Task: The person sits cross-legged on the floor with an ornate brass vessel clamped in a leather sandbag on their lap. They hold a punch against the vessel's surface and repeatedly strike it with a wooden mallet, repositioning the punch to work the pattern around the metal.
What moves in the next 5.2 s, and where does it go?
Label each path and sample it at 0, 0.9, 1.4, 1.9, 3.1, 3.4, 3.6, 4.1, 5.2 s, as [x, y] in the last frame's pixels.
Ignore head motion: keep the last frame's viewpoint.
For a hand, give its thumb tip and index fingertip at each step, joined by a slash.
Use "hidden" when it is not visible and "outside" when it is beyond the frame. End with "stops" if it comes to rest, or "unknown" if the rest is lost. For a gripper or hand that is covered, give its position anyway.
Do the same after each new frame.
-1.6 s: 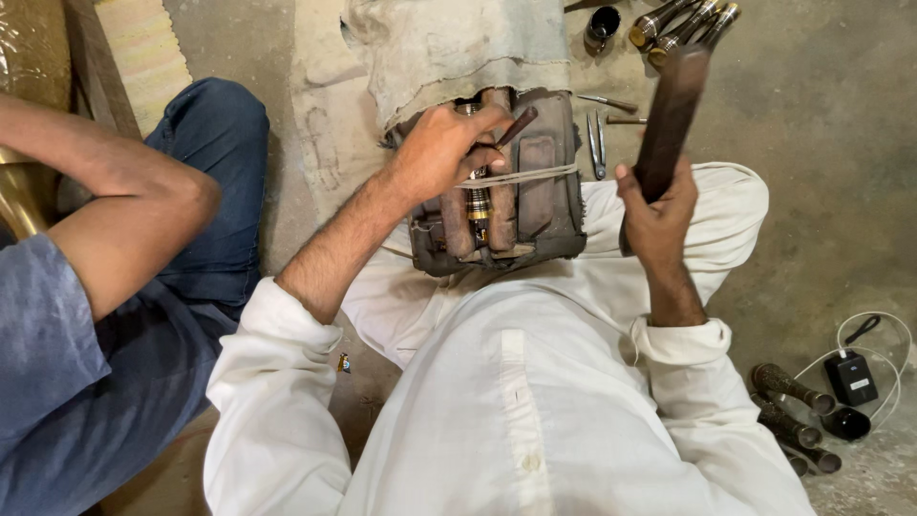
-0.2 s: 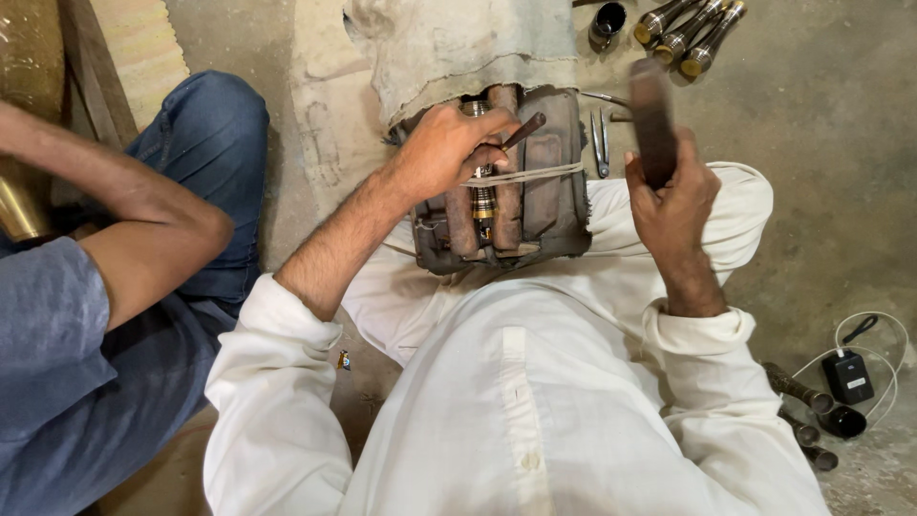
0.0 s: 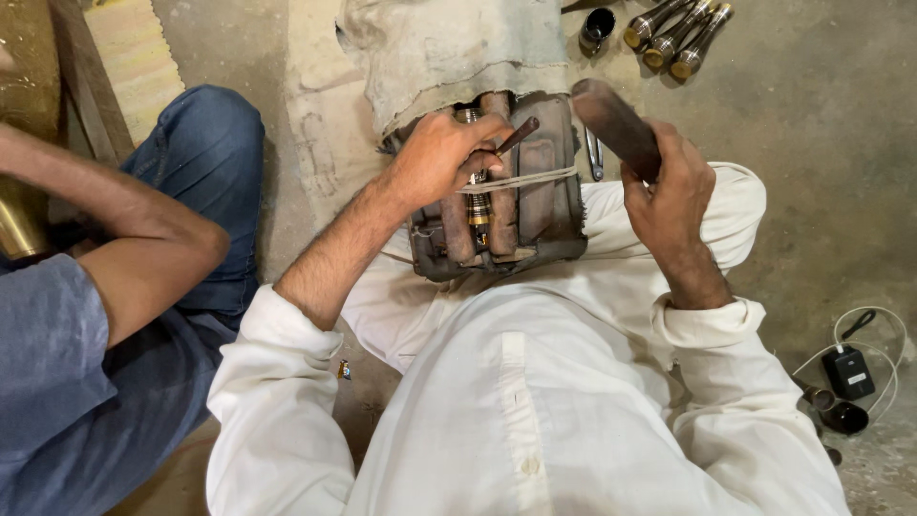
dark wooden mallet stick: [626, 139] [625, 131] [668, 112] [668, 122] [595, 93] [599, 43] [614, 35] [610, 32] [611, 51]
slim dark metal punch: [512, 140] [512, 143] [512, 146] [509, 151] [469, 118] [464, 117] [462, 119] [463, 114] [464, 127]
left hand: [499, 163]/[507, 130] [499, 162]/[508, 132] [480, 161]/[507, 135] [485, 161]/[505, 142] [466, 140]/[464, 104] [472, 139]/[457, 105] [470, 138]/[453, 107] [472, 136]/[454, 103] [469, 148]/[454, 122]
right hand: [632, 162]/[642, 127] [618, 147]/[640, 124] [629, 148]/[653, 109] [646, 144]/[661, 111] [578, 108]/[591, 79] [605, 62]/[587, 26] [605, 54]/[583, 21] [598, 46]/[584, 8] [611, 71]/[602, 39]

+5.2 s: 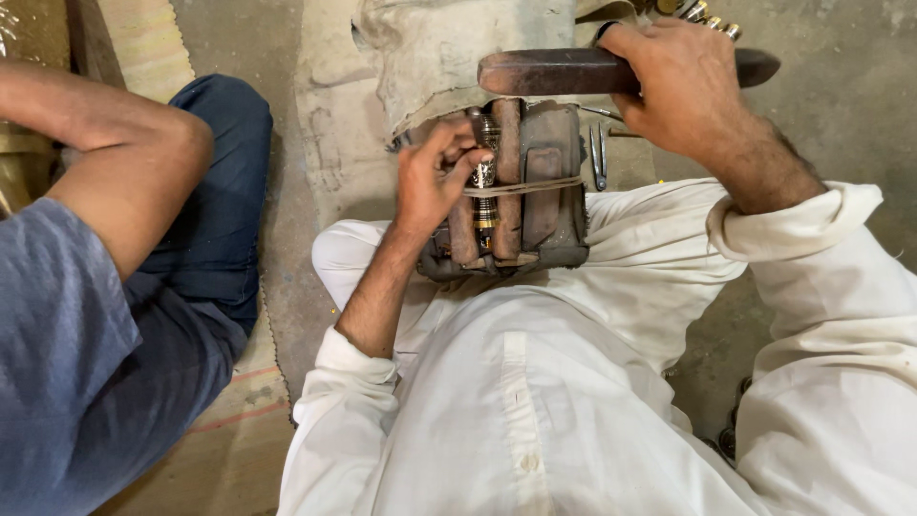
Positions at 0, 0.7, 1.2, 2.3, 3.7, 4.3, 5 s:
dark wooden mallet stick: [625, 70] [623, 63] [624, 55] [618, 98] [617, 164] [610, 165] [602, 152]
slim dark metal punch: [479, 132] [481, 133] [483, 126] [469, 111] [529, 139] [529, 143] [484, 112]
left hand: [482, 152]/[469, 126] [482, 149]/[472, 121] [486, 150]/[476, 119] [480, 135]/[471, 107] [505, 151]/[526, 130] [507, 156]/[529, 131] [485, 133]/[493, 107]
right hand: [623, 89]/[617, 59] [611, 78]/[597, 50] [612, 67]/[608, 34] [613, 128]/[621, 95] [608, 175]/[631, 150] [607, 179]/[625, 154] [584, 181]/[602, 162]

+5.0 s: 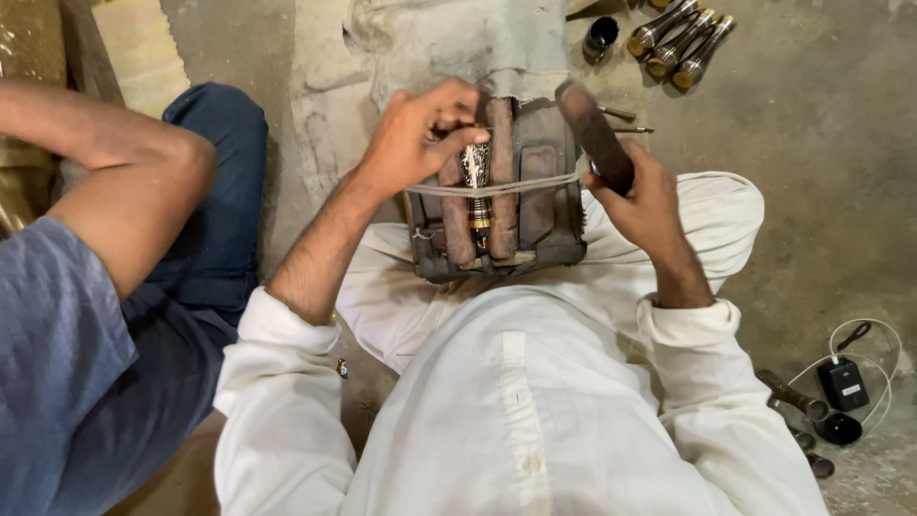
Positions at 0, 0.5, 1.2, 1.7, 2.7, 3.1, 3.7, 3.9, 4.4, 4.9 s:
dark wooden mallet stick: [602, 146] [479, 93] [597, 185] [597, 177] [605, 185] [607, 187] [645, 172] [647, 168] [573, 183] [547, 183]
slim dark metal punch: [480, 109] [413, 138] [516, 137] [518, 146] [521, 152] [523, 154] [521, 146] [522, 147] [420, 146] [445, 210]
beige elastic band: [499, 189] [499, 189] [499, 189] [499, 189] [499, 189] [499, 189] [499, 189] [499, 189] [499, 189] [488, 214]
left hand: [481, 130]/[488, 104] [439, 156]/[419, 133] [496, 156]/[516, 127] [501, 160]/[520, 132] [496, 161]/[523, 140] [503, 165]/[525, 142] [500, 160]/[522, 135] [497, 161]/[524, 136] [431, 162]/[430, 146] [461, 220]/[458, 203]
right hand: [584, 176]/[602, 157] [465, 143]/[475, 111] [578, 203]/[572, 183] [595, 195]/[619, 168] [600, 202]/[623, 173] [610, 206]/[634, 182] [611, 197]/[635, 173] [614, 195]/[631, 166] [554, 215]/[566, 194] [535, 213]/[547, 205]

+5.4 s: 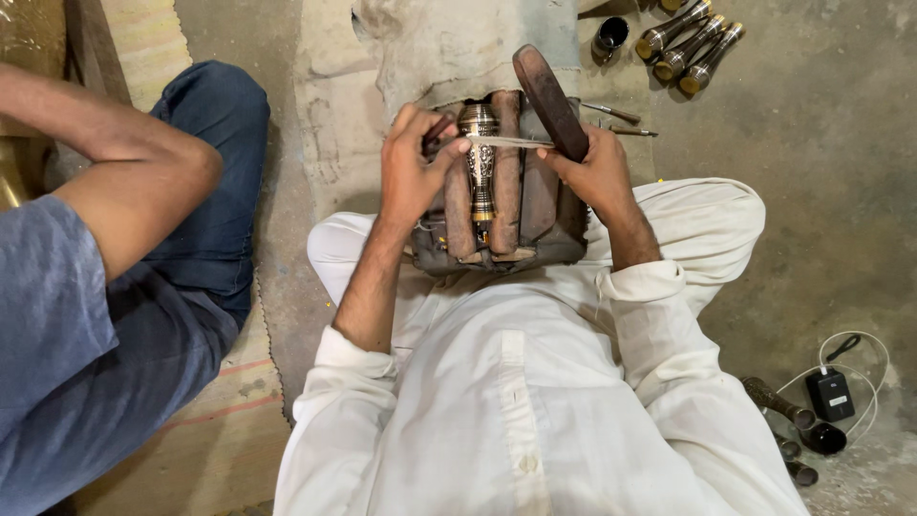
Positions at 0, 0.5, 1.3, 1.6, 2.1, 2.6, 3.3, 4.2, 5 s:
dark wooden mallet stick: [560, 120] [581, 144] [601, 181] [599, 178] [592, 120] [632, 67] [632, 98] [587, 164] [632, 125]
slim dark metal punch: [434, 132] [391, 139] [391, 133] [446, 114] [456, 156] [488, 132] [487, 135] [486, 151] [503, 150]
left hand: [463, 142]/[445, 129] [415, 138]/[408, 124] [410, 151]/[398, 128] [464, 144]/[452, 118] [486, 153]/[474, 120] [489, 158]/[477, 131] [487, 154]/[476, 131] [492, 177]/[482, 142] [500, 177]/[498, 143]
right hand: [543, 157]/[556, 152] [554, 162]/[566, 160] [582, 183]/[580, 182] [580, 191]/[574, 178] [576, 154]/[587, 126] [624, 96]/[621, 54] [623, 116]/[619, 78] [573, 190]/[568, 173] [615, 145]/[617, 112]

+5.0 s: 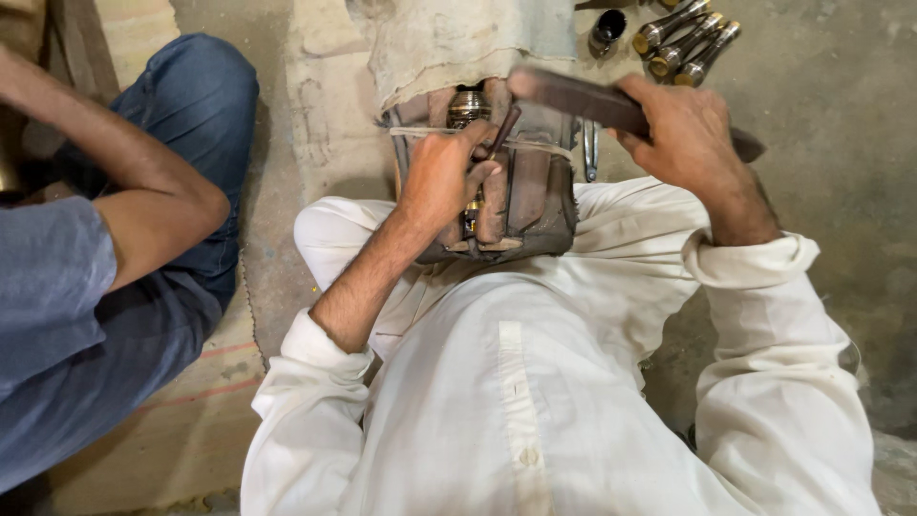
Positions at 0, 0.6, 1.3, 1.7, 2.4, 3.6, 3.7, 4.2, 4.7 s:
dark wooden mallet stick: [635, 113] [624, 90] [623, 90] [628, 112] [622, 103] [607, 53] [611, 75] [595, 115] [606, 53]
slim dark metal punch: [500, 138] [498, 138] [497, 138] [496, 138] [491, 139] [475, 143] [472, 144] [476, 138] [468, 131]
left hand: [497, 166]/[495, 130] [493, 169]/[490, 135] [493, 171]/[489, 135] [491, 167]/[489, 134] [490, 169]/[485, 134] [477, 168]/[471, 140] [475, 167]/[469, 139] [479, 163]/[471, 133] [476, 154]/[468, 126]
right hand: [617, 134]/[620, 99] [618, 132]/[622, 102] [618, 126]/[625, 96] [614, 128]/[618, 97] [611, 118]/[614, 84] [604, 80]/[600, 45] [604, 88]/[596, 51] [578, 143]/[595, 110] [603, 73]/[597, 44]

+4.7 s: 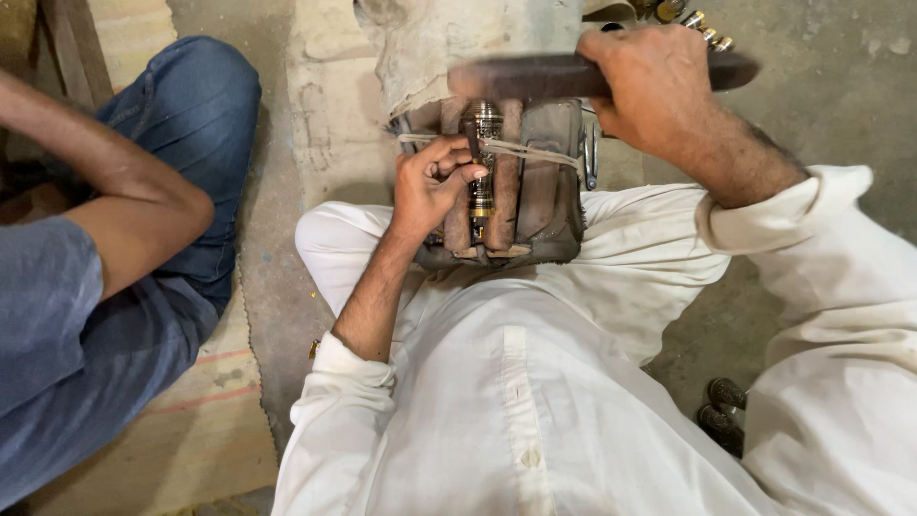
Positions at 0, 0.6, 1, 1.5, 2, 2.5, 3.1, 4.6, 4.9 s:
dark wooden mallet stick: [605, 76] [589, 42] [612, 64] [610, 50] [616, 98] [624, 104] [625, 67] [617, 127] [612, 112]
slim dark metal punch: [473, 146] [476, 148] [476, 151] [472, 151] [498, 154] [493, 150] [493, 146] [499, 147] [502, 145]
left hand: [480, 168]/[472, 141] [481, 172]/[470, 145] [479, 171]/[474, 144] [480, 171]/[474, 144] [498, 176]/[488, 149] stops
right hand: [602, 94]/[596, 68] [591, 80]/[593, 49] [596, 77]/[599, 57] [607, 77]/[605, 48] [610, 115]/[613, 87] [612, 116]/[614, 85] [605, 109]/[622, 81] [606, 134]/[614, 112] [603, 132]/[613, 113]

